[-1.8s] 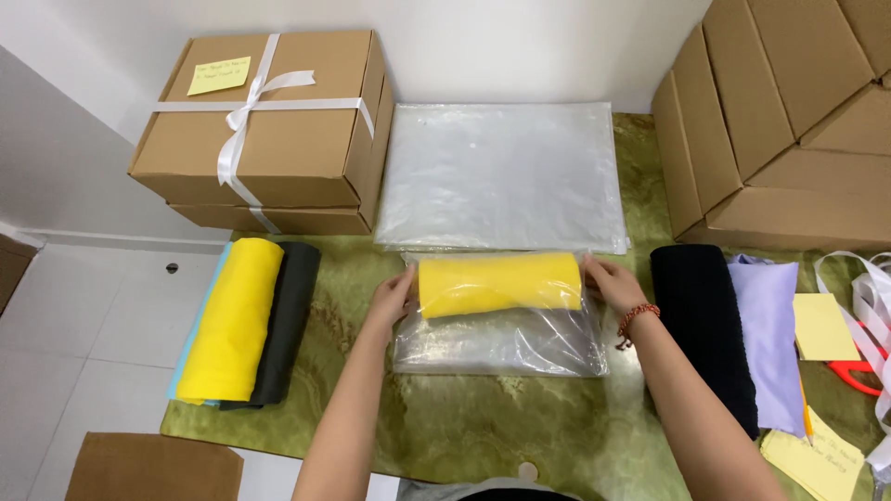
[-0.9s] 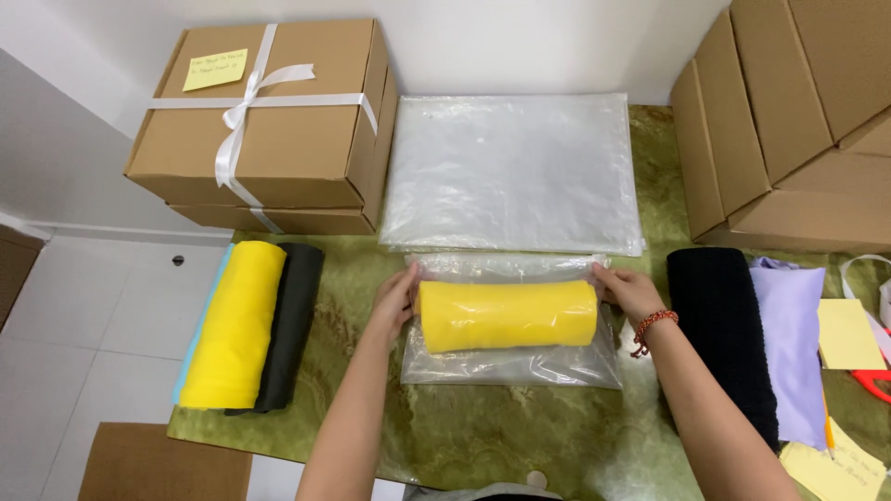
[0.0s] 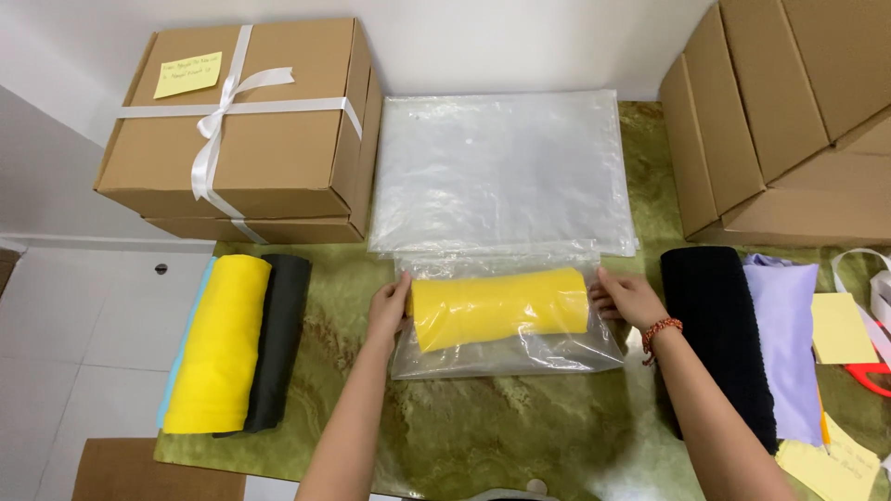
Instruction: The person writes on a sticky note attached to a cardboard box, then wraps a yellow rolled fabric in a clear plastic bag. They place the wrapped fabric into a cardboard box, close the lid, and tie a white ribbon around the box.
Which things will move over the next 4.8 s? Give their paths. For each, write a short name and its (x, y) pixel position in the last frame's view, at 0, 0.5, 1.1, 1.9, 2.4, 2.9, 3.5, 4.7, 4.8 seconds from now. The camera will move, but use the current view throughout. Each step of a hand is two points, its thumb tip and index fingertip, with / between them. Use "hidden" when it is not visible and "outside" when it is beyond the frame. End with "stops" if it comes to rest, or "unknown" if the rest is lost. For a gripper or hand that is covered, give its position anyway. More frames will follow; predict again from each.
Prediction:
yellow fabric roll in clear plastic bag: (501, 310) (508, 321) (497, 317) (503, 317) (510, 351) stops
plain cardboard mailer box: hidden hidden hidden hidden hidden hidden hidden (566, 125) (554, 179)
left hand: (412, 273)/(412, 285) (428, 282)/(416, 257) (504, 317)/(499, 283) (501, 321)/(486, 281) (566, 264)/(556, 200) outside outside (382, 246)/(387, 205) (378, 260)/(381, 229)
right hand: (596, 267)/(591, 286) (595, 299)/(602, 287) (518, 299)/(520, 276) (518, 295)/(527, 275) (836, 141)/outside unknown

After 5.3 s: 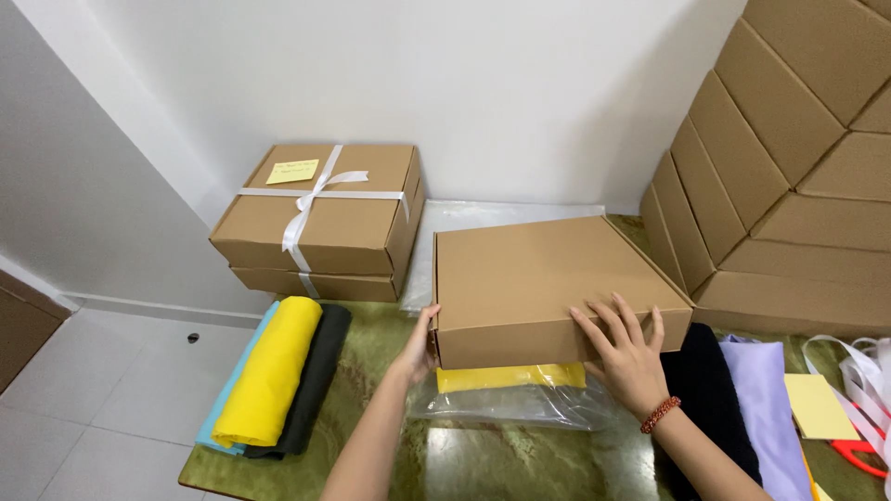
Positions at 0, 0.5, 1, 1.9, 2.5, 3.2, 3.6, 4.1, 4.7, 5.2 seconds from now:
yellow fabric roll in clear plastic bag: (511, 384) (511, 384) (511, 384) (511, 384) (499, 364) (506, 381) (511, 402) (528, 476) (533, 475) (530, 482)
plain cardboard mailer box: (550, 285) (560, 288) (556, 268) (539, 250) (536, 249) (538, 256) (535, 269) (526, 293) (528, 237) (528, 237)
left hand: (437, 305)/(442, 310) (440, 291)/(447, 319) (437, 278)/(431, 311) (431, 253)/(417, 250) (432, 255)/(416, 245) (434, 256)/(418, 246) (432, 276)/(413, 271) (434, 346)/(416, 351) (443, 427)/(437, 428) (457, 480)/(427, 428)
right hand: (587, 360)/(575, 312) (608, 340)/(585, 325) (596, 177)/(576, 165) (581, 358)/(581, 369) (486, 308)/(502, 305) (489, 347)/(501, 336) (496, 375)/(507, 374) (516, 433)/(521, 428) (623, 450)/(649, 449) outside/(627, 470)

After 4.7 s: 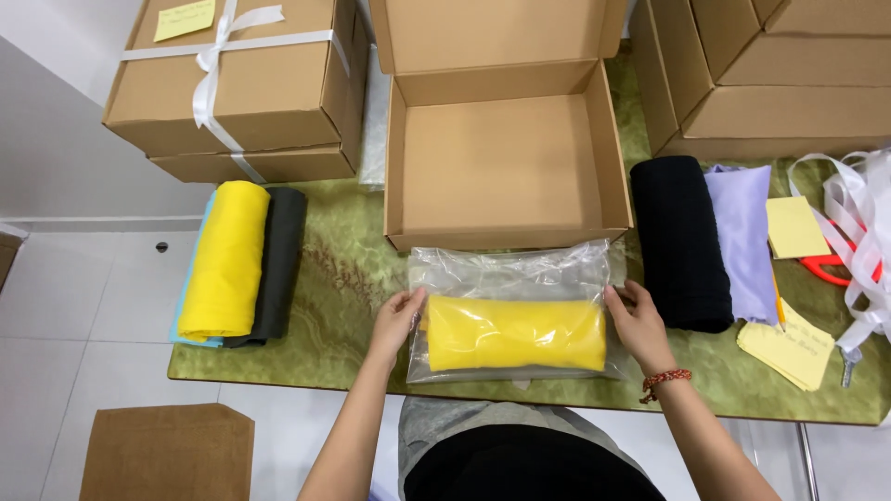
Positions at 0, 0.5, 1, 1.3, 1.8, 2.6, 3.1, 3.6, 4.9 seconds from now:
yellow fabric roll in clear plastic bag: (515, 320) (512, 325) (506, 275) (515, 166) (507, 175) (502, 186) (502, 194) (504, 200) (502, 206)
left hand: (423, 290)/(419, 292) (441, 334)/(408, 294) (427, 274)/(390, 237) (433, 158)/(393, 134) (449, 163)/(411, 140) (480, 127)/(459, 122) (488, 147)/(478, 124) (487, 140)/(488, 125) (497, 138)/(487, 129)
right hand: (601, 287)/(626, 283) (584, 339)/(604, 304) (590, 287)/(634, 226) (603, 161)/(660, 94) (561, 157)/(593, 114) (528, 138)/(542, 127) (504, 142)/(512, 120) (511, 128)/(512, 113) (504, 143)/(508, 128)

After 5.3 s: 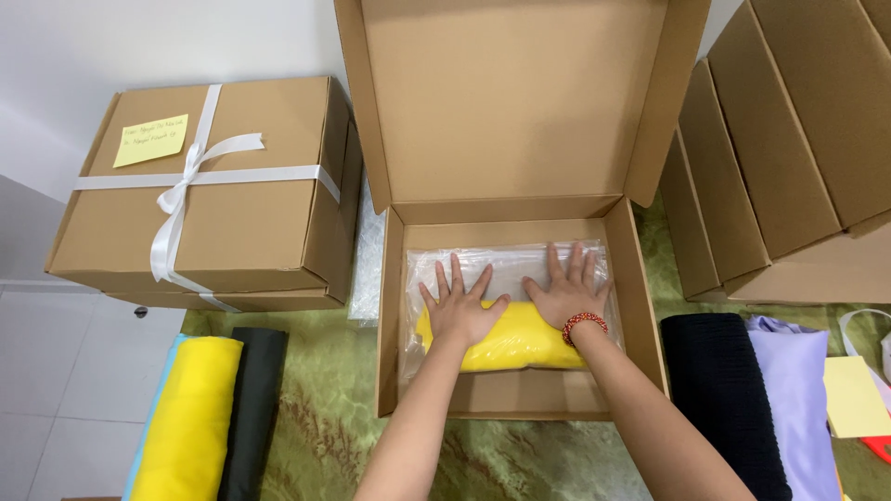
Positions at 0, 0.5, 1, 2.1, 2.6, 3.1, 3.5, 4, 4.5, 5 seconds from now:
yellow fabric roll in clear plastic bag: (507, 320) (507, 315) (512, 303) (512, 303) hidden hidden hidden hidden hidden hidden
plain cardboard mailer box: (510, 248) (510, 248) (516, 255) (524, 411) (518, 385) (534, 422) (548, 372) (554, 325) (545, 303) (525, 334)
left hand: (509, 294)/(490, 268) (483, 280)/(456, 258) (428, 308)/(421, 287) (333, 413)/(342, 383) (348, 448)/(367, 412) (283, 452)/(329, 366) (246, 372)/(331, 295) (354, 342)/(319, 263) (389, 346)/(303, 274) (369, 390)/(330, 348)
right hand: (525, 278)/(551, 247) (547, 273)/(577, 239) (632, 140)/(653, 117) (753, 454)/(735, 449) (658, 452)/(645, 425) (731, 440)/(725, 372) (785, 346)/(779, 269) (765, 317)/(769, 251) (664, 325)/(783, 244) (677, 379)/(701, 343)

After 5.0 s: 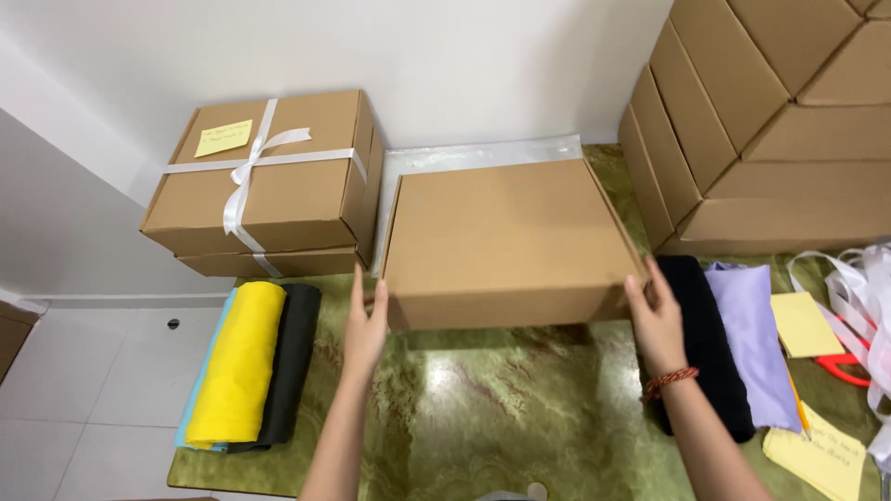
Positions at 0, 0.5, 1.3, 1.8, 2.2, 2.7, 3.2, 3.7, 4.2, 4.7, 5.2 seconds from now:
plain cardboard mailer box: (507, 245) (486, 264) stops
long white ribbon: hidden hidden outside (747, 311) (653, 330) (700, 335) (724, 317) (647, 287) (437, 357) (391, 479) (443, 459)
left hand: (389, 277)/(359, 262) (453, 309)/(422, 277) (590, 326)/(600, 320) (626, 344)/(662, 293) (599, 332)/(606, 327) (674, 409)/(673, 382) (668, 343)/(663, 307) (579, 217)/(591, 191) (334, 220)/(329, 194) (383, 299)/(382, 291) (455, 309)/(446, 317)
right hand: (625, 274)/(645, 253) (662, 321)/(674, 299) (881, 396)/outside (653, 331)/(644, 334) (640, 327)/(631, 303) (764, 342)/(765, 339) (859, 366)/(843, 352) (780, 304)/(773, 289) (440, 374)/(421, 339) (430, 383)/(437, 366) (462, 341)/(452, 296)

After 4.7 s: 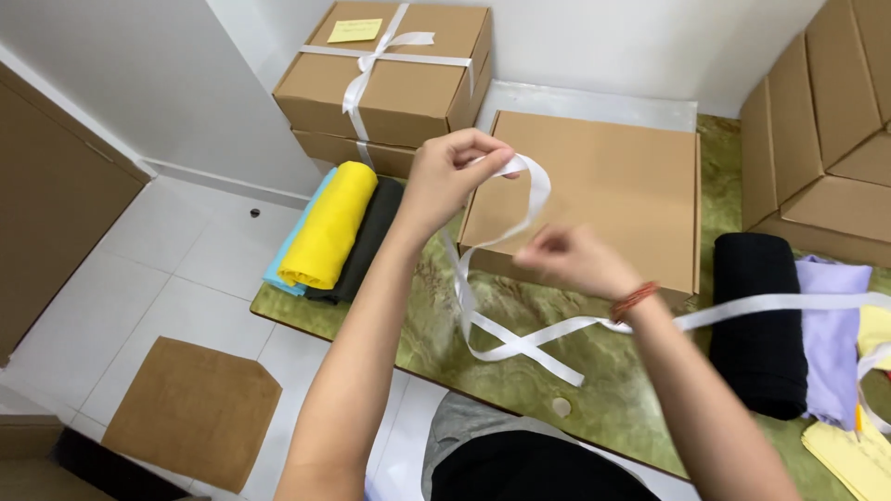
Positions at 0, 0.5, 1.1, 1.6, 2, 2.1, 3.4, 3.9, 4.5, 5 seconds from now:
long white ribbon: (480, 313) (526, 315) (461, 329) (260, 341) (124, 441) outside outside outside (5, 451) (74, 464)
left hand: (515, 156)/(517, 149) (578, 180)/(566, 187) (406, 255)/(432, 276) (157, 293)/(178, 301) outside outside outside outside outside (33, 470)/(56, 472)
right hand: (516, 267)/(523, 259) (568, 220)/(567, 183) (471, 279)/(468, 283) (253, 355)/(254, 347) (230, 450)/(237, 406) (191, 482)/(192, 444) (173, 356)/(193, 338) outside/(13, 450) (38, 409)/(58, 411) (47, 396)/(85, 413)

